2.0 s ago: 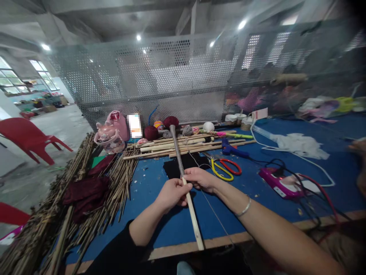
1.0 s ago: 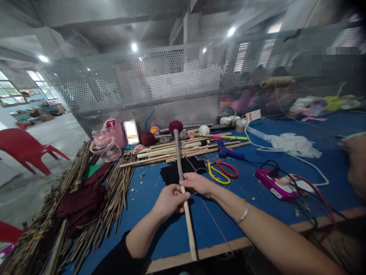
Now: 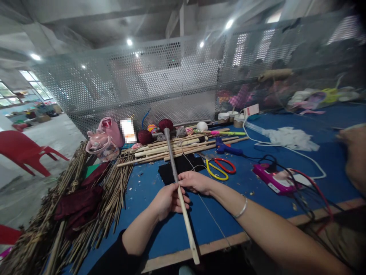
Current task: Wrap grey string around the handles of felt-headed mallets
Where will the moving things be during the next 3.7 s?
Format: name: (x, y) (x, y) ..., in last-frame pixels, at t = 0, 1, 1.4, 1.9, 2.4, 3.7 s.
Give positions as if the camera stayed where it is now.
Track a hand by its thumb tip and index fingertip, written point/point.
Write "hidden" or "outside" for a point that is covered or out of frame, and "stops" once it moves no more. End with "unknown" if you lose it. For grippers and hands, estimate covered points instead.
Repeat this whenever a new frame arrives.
wooden mallet with maroon felt head: (177, 182) (180, 184) (180, 181) (180, 180) (177, 180) (168, 180)
grey string: (212, 216) (212, 216) (210, 214) (212, 216) (212, 217) (205, 191)
left hand: (179, 183)/(185, 192) (188, 189)/(189, 193) (190, 193)/(189, 194) (190, 192)/(185, 196) (185, 194)/(184, 190) (169, 177)/(171, 187)
right hand: (177, 183)/(178, 185) (178, 182)/(179, 184) (177, 180)/(180, 182) (176, 182)/(179, 184) (176, 182)/(179, 184) (183, 158)/(187, 161)

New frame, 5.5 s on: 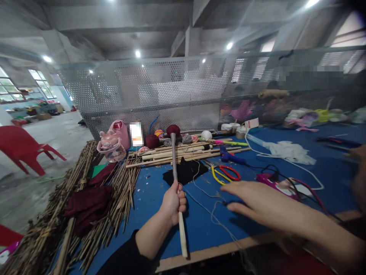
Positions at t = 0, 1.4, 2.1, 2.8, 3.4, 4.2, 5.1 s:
wooden mallet with maroon felt head: (176, 183) (182, 182) (188, 183) (188, 181) (190, 179) (186, 182) (188, 180)
left hand: (177, 179)/(179, 189) (185, 181)/(183, 187) (190, 182)/(194, 188) (197, 190)/(194, 191) (200, 186)/(195, 192) (195, 191)/(198, 191) (196, 191)/(197, 191)
right hand: (230, 203)/(225, 193) (184, 181)/(187, 184) (187, 179)/(186, 182) (186, 178)/(186, 182) (187, 177)/(191, 181) (187, 180)/(189, 183) (189, 179)/(185, 181)

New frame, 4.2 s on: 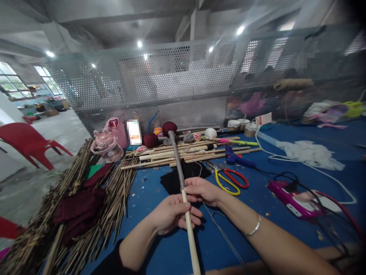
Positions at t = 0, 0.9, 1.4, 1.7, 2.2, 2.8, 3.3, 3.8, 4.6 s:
grey string: (217, 224) (224, 228) (222, 230) (225, 229) (224, 230) (224, 236) (223, 232) (223, 237) (219, 229)
left hand: (192, 204)/(196, 202) (194, 204)/(195, 201) (192, 202)/(193, 201) (193, 204)/(194, 202) (190, 204)/(196, 201) (174, 187)/(174, 197) (187, 197)/(182, 204) (194, 208)/(186, 212) (191, 203)/(192, 203)
right hand: (184, 189)/(186, 192) (187, 187)/(182, 189) (183, 189)/(180, 192) (186, 191)/(187, 193) (185, 189)/(181, 191) (178, 192)/(181, 196) (184, 191)/(187, 192) (180, 195)/(183, 197) (181, 191)/(186, 195)

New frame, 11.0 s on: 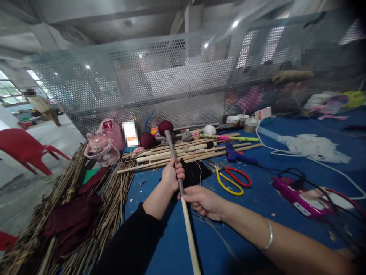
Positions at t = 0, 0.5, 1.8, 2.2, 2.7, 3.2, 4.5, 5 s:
wooden mallet with maroon felt head: (182, 191) (183, 199) (174, 193) (173, 187) (172, 181) stops
grey string: (216, 231) (222, 242) (202, 230) (204, 203) (203, 190) (198, 191) (201, 175) (215, 195)
ball of grey string: (187, 137) (187, 137) (187, 137) (187, 137) (184, 131) (181, 135) (176, 129) (176, 129)
left hand: (174, 156)/(180, 160) (185, 189)/(190, 193) (177, 188)/(180, 191) (174, 187)/(177, 191) stops
right hand: (182, 198)/(181, 198) (183, 195)/(182, 197) (179, 181)/(178, 177) (195, 143)/(198, 147) (183, 134)/(185, 126) (183, 132)/(187, 127) (180, 94)/(178, 98) unknown

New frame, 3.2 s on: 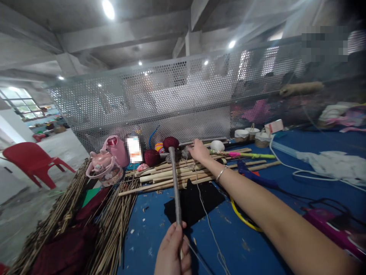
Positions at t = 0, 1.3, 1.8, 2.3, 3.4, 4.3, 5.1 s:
grey string: (210, 227) (217, 220) (236, 245) (251, 264) (251, 264) outside (217, 269)
ball of grey string: (186, 153) (182, 154) (182, 154) (212, 183) (184, 152) (176, 161) (176, 161)
right hand: (189, 149)/(193, 144) (184, 112)/(182, 116) unknown

